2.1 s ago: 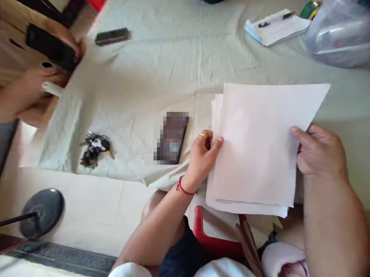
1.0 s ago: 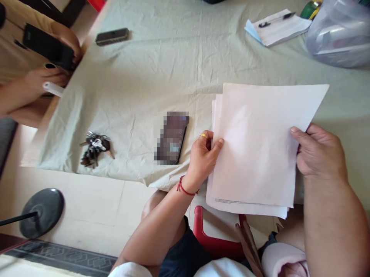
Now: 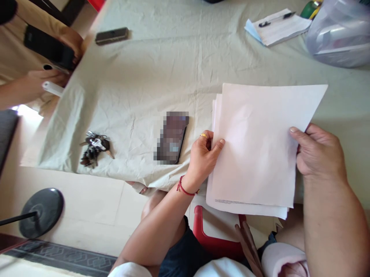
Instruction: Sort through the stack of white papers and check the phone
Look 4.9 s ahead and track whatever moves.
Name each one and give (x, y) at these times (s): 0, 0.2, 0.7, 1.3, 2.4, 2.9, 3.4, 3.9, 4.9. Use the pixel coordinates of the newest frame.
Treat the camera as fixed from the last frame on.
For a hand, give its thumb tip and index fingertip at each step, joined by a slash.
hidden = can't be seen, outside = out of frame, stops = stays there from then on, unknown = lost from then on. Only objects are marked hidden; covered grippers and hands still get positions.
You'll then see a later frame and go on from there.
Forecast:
stack of white papers: (256, 148) (256, 149) (256, 148) (256, 148) (254, 147) (265, 145) stops
left hand: (225, 140)/(215, 145) (223, 140)/(215, 145) (222, 142)/(215, 145) (221, 142)/(215, 145) (221, 142)/(214, 143) (140, 145)/(153, 140) (152, 152)/(169, 146) (144, 137)/(151, 128) (172, 140)/(177, 135)
right hand: (286, 131)/(290, 122) (286, 131)/(290, 123) (285, 131)/(289, 122) (284, 131)/(288, 123) (277, 139)/(274, 128) (282, 137)/(285, 125) stops

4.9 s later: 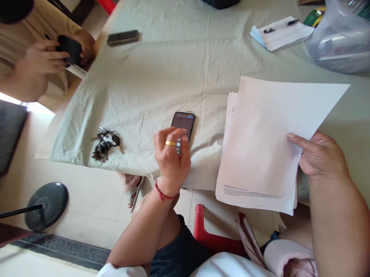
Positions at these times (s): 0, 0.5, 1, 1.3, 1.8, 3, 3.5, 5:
stack of white papers: (267, 143) (269, 138) (273, 133) (275, 131) stops
left hand: (182, 137)/(186, 132) (221, 145)/(217, 142) (236, 150)/(232, 152) (235, 146)/(228, 160) (238, 147)/(227, 165) (240, 148)/(226, 165) (240, 148)/(225, 165) (241, 156)/(226, 165)
right hand: (283, 136)/(287, 125) (287, 133)/(290, 125) (291, 133)/(296, 123) (293, 133)/(298, 123) (293, 133)/(299, 123) (294, 133)/(301, 126) stops

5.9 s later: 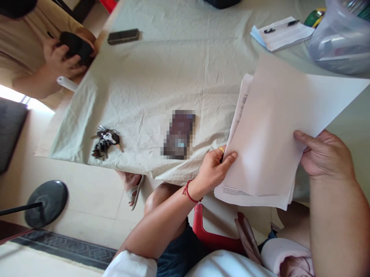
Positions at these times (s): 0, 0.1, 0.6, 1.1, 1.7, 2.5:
stack of white papers: (275, 132) (275, 131) (267, 132) (266, 137) (277, 132) (271, 131)
left hand: (242, 151)/(234, 161) (242, 152)/(235, 160) (237, 146)/(228, 140) (223, 135)/(215, 146) (222, 137)/(223, 140) (225, 135)/(222, 146)
right hand: (289, 133)/(299, 130) (289, 133)/(299, 131) (286, 135)/(288, 128) (285, 137)/(289, 126) (297, 135)/(307, 127) (290, 134)/(301, 123)

